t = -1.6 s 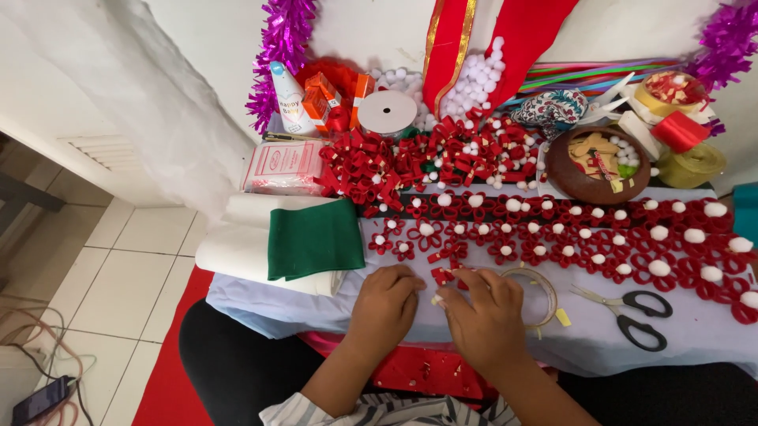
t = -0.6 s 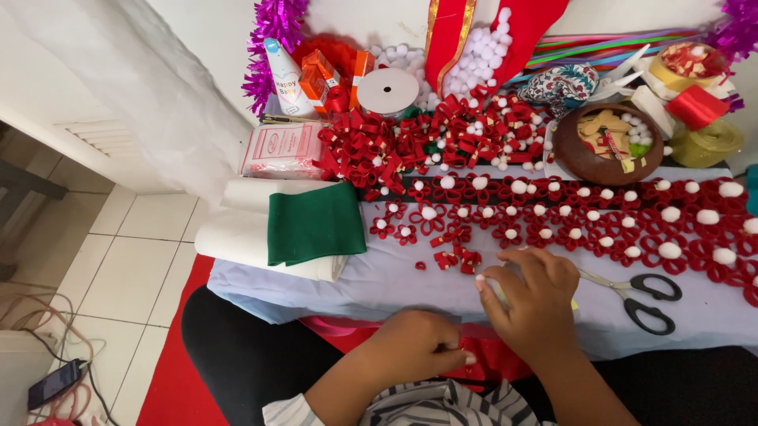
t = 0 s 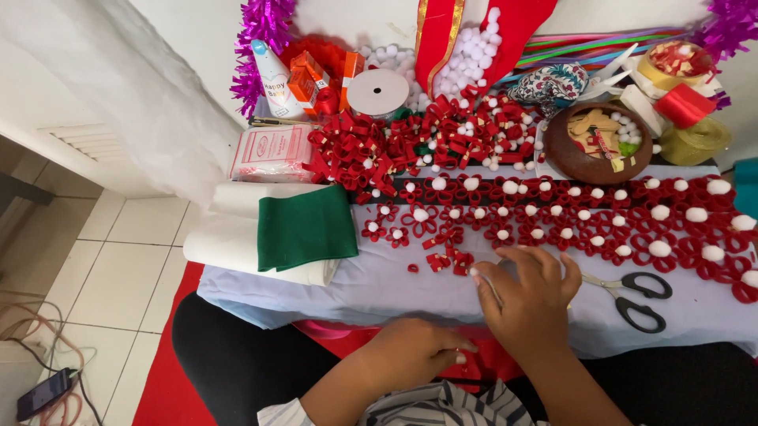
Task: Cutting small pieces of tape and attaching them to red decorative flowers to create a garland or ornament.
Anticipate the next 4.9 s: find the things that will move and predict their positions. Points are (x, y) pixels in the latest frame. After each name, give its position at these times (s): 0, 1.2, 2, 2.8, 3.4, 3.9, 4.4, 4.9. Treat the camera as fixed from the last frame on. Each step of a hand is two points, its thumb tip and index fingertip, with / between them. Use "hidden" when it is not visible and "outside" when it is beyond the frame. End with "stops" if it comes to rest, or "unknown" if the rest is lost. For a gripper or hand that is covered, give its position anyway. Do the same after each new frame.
yellow double-sided tape roll: (524, 286) (524, 286) (521, 291) (499, 323) stops
black-handled scissors: (625, 295) (625, 295) (625, 295) (631, 296) (622, 336) (562, 352) (556, 350) (554, 350)
left hand: (452, 359)/(468, 352) (445, 274)/(442, 256) (491, 317)/(506, 300) (503, 351)/(503, 349) (507, 352)/(497, 357) (511, 357)/(508, 354) (511, 352)/(500, 356) (507, 351)/(497, 358)
right hand: (480, 278)/(483, 269) (561, 264)/(561, 248) (549, 288)/(553, 286) (647, 319)/(638, 290) (639, 380)/(614, 321) (565, 391)/(554, 341) (556, 386)/(547, 336) (553, 384)/(542, 335)

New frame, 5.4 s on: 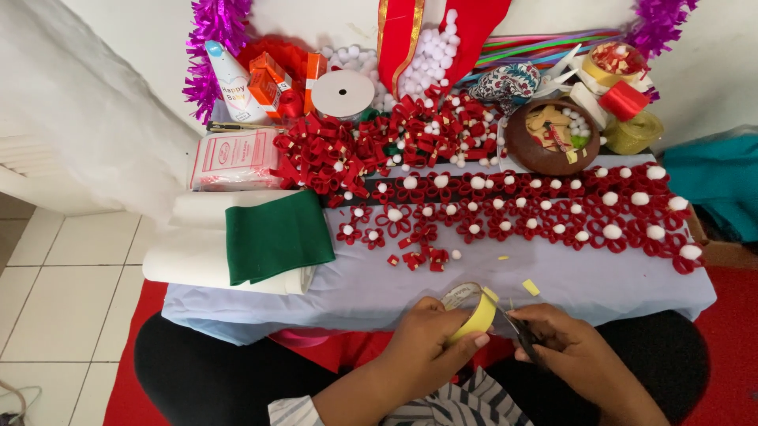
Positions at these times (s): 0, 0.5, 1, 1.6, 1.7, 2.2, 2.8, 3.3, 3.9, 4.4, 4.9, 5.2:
yellow double-sided tape roll: (469, 312) (502, 295) (503, 285) stops
black-handled scissors: (521, 331) (589, 290) (534, 322) (491, 325) (528, 310) (569, 282) (568, 281) (556, 275) stops
small cut strip of tape: hidden (596, 243) (517, 300) (444, 302) (415, 279) (373, 264) (382, 250) (390, 234) (389, 228) (385, 232) (370, 226) (373, 229)
small red ribbon loop: (393, 260) (393, 260) (393, 260) (393, 260) (393, 260) (393, 260) (393, 260) (383, 261) (371, 261) (367, 262) (353, 261) (353, 261)
left hand: (481, 339)/(477, 343) (522, 333)/(511, 323) (488, 295)/(488, 264) (437, 309)/(436, 300) (407, 290)/(405, 278) (364, 281)/(366, 271) (363, 267)/(370, 250) (381, 263)/(383, 234) (371, 272)/(376, 232) (372, 279)/(374, 235) (356, 276)/(361, 230) (360, 278)/(365, 233)
right hand: (523, 355)/(510, 319) (583, 300)/(594, 269) (529, 338)/(531, 303) (503, 342)/(496, 310) (527, 327)/(526, 290) (577, 302)/(577, 281) (591, 292)/(578, 276) (465, 267)/(469, 259) (396, 269)/(393, 251) (391, 274)/(391, 261) (382, 274)/(386, 264) (385, 273)/(379, 258)

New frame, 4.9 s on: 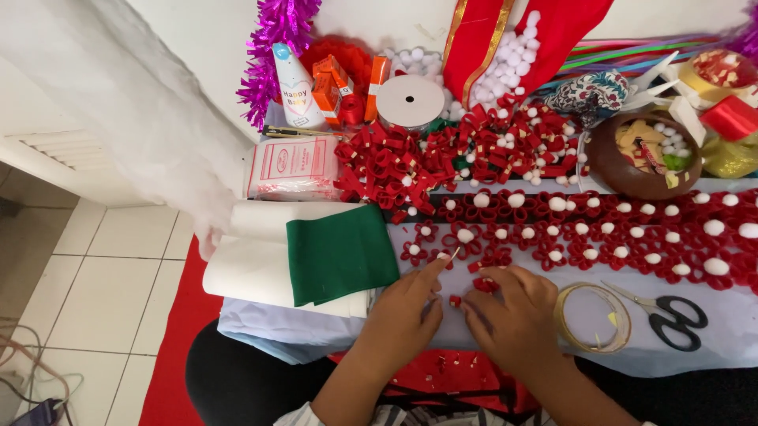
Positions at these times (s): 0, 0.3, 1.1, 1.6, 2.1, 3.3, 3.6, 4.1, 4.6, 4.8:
small cut strip of tape: (455, 253) (457, 257) (462, 262) (464, 262) (469, 265) (456, 272) (450, 270) (460, 275) (474, 285) (473, 286)
small red ribbon loop: (455, 301) (455, 301) (455, 301) (455, 301) (444, 299) (455, 302) (452, 297) (461, 303) (469, 310) (468, 310)
small red ribbon loop: hidden hidden (480, 288) (481, 288) (466, 300) (469, 313) (486, 300) (470, 304) (476, 312) (475, 311)
left hand: (437, 308)/(445, 258) (441, 310)/(449, 262) (441, 312)/(454, 265) (445, 314)/(455, 265) (447, 314)/(458, 271) (456, 310)/(450, 276) (452, 307)/(442, 272) (458, 312)/(452, 277) (465, 323)/(464, 287) (466, 320)/(464, 288)
right hand: (465, 306)/(470, 295) (467, 305)/(461, 288) (466, 306)/(461, 293) (482, 302)/(498, 290) (471, 309)/(474, 293) (469, 323)/(474, 310) (491, 308)/(495, 298) (475, 320)/(475, 304) (481, 318)/(482, 306) (478, 318)/(480, 308)

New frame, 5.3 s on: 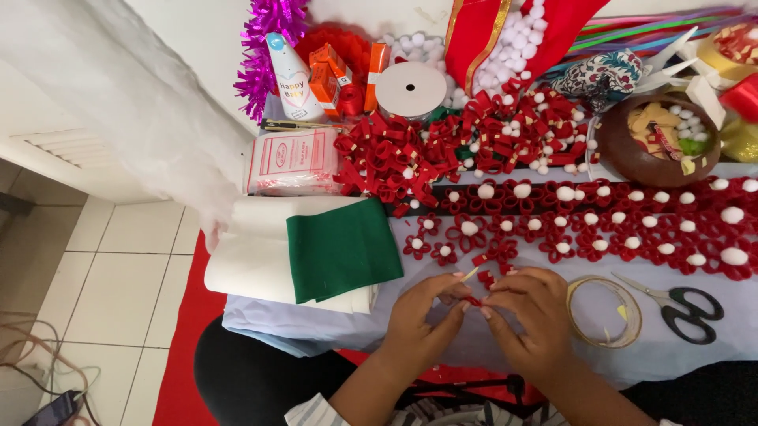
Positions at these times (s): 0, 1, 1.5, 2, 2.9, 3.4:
small cut strip of tape: (470, 273) (472, 277) (468, 272) (451, 263) (467, 259) (467, 258)
small red ribbon loop: (469, 301) (469, 303) (465, 305) (455, 295) stops
left hand: (465, 310)/(460, 276) (466, 317)/(463, 280) (465, 320)/(461, 278) (441, 301)/(444, 269) (456, 306)/(455, 263) (454, 304)/(457, 262)
right hand: (481, 311)/(486, 302) (474, 320)/(478, 296) (471, 318)/(479, 302) (477, 306)/(481, 291) (477, 303)/(473, 281) (473, 303)/(474, 284)

